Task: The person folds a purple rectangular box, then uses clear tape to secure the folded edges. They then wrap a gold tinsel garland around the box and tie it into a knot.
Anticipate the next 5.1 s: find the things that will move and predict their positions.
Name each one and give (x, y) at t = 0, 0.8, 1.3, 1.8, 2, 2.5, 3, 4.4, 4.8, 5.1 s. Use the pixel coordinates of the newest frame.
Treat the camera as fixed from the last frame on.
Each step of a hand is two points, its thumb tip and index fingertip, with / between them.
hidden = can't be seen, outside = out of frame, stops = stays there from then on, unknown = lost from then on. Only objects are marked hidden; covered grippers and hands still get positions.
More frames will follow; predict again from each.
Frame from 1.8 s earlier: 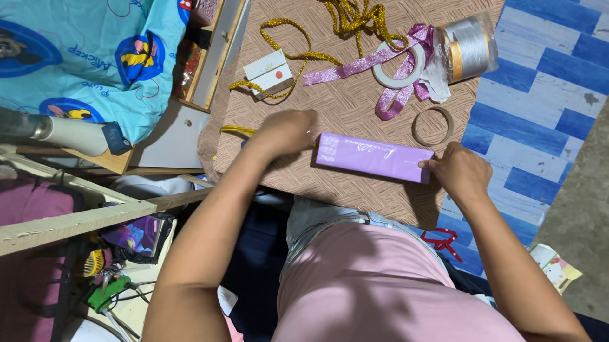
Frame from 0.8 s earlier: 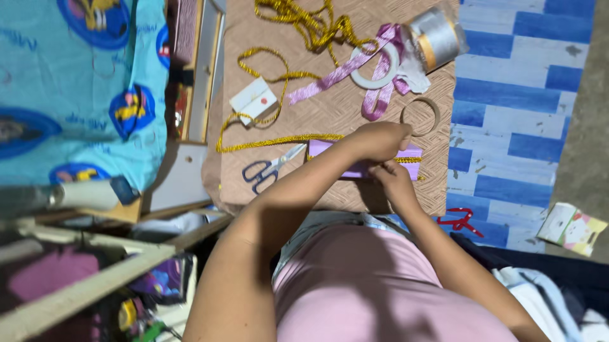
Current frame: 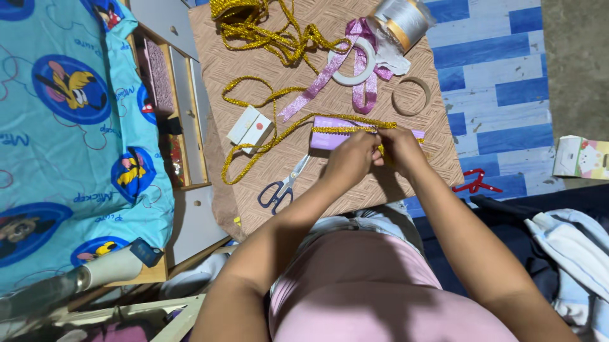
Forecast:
purple rectangular box: (350, 136) (362, 134) (365, 135) (365, 132) (366, 132) (369, 134) (372, 134) (365, 144) (359, 131) (345, 110)
gold tinsel garland: (343, 123) (354, 125) (356, 129) (350, 131) (344, 132) (348, 124) (355, 127) (364, 128) (354, 128) (335, 120)
left hand: (374, 147)/(380, 140) (341, 138)/(349, 130) (329, 133)/(336, 125) (327, 132)/(335, 121) (332, 119)/(339, 113) (347, 103)/(346, 116) (352, 107)/(354, 110) (345, 161)/(353, 124) (342, 158)/(339, 123) (337, 150)/(314, 118)
right hand: (383, 132)/(376, 140) (381, 128)/(376, 138) (381, 132)/(379, 139) (378, 137)/(380, 133) (362, 153)/(360, 146) (350, 154)/(351, 149) (369, 137)/(369, 143) (444, 122)/(449, 118) (455, 142)/(454, 128) (395, 157)/(387, 148)

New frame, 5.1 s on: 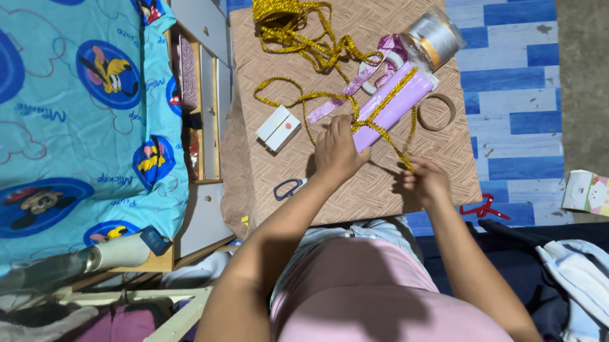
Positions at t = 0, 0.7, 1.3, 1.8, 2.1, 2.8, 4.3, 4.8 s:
purple rectangular box: (381, 111) (393, 96) (408, 66) (436, 85) (398, 144) (415, 156) (415, 149) (411, 147)
gold tinsel garland: (364, 123) (371, 116) (380, 109) (377, 117) (396, 126) (406, 134) (405, 129) (405, 123)
left hand: (366, 149)/(349, 115) (379, 144)/(359, 114) (398, 122)/(364, 95) (387, 115)/(372, 103) (366, 120)/(371, 126) (380, 157)/(379, 152) (382, 140)/(382, 138) (376, 135)/(376, 135)
right hand: (416, 167)/(409, 158) (393, 130)/(392, 137) (417, 119)/(422, 118) (417, 108)/(407, 93) (419, 122)/(395, 124) (431, 144)/(408, 144) (423, 153)/(404, 110) (419, 147)/(407, 103)

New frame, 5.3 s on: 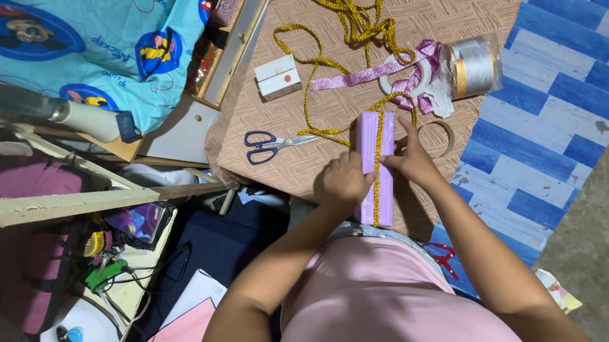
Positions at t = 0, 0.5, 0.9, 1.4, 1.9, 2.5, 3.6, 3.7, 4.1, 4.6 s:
purple rectangular box: (376, 168) (369, 166) (356, 148) (356, 153) (349, 199) (322, 146) (359, 148) stops
gold tinsel garland: (379, 144) (370, 139) (335, 121) (334, 118) (401, 126) (449, 128) (393, 117) (383, 116) (381, 117) (376, 119)
left hand: (377, 175)/(359, 162) (383, 156)/(356, 136) (344, 130)/(356, 121) (334, 129)/(355, 124) (353, 190)/(367, 157) (327, 139)/(307, 112) (374, 168)/(384, 174) (363, 168)/(376, 173) (362, 172)/(372, 181) (339, 222)/(340, 230)
right hand: (382, 160)/(402, 119) (388, 138)/(386, 130) (414, 146)/(411, 123) (381, 134)/(373, 132) (501, 22)/(496, 12) (575, 23)/(560, 28) (420, 66)/(423, 54) (407, 74)/(421, 47) (365, 151)/(369, 163) (383, 95)/(386, 102)

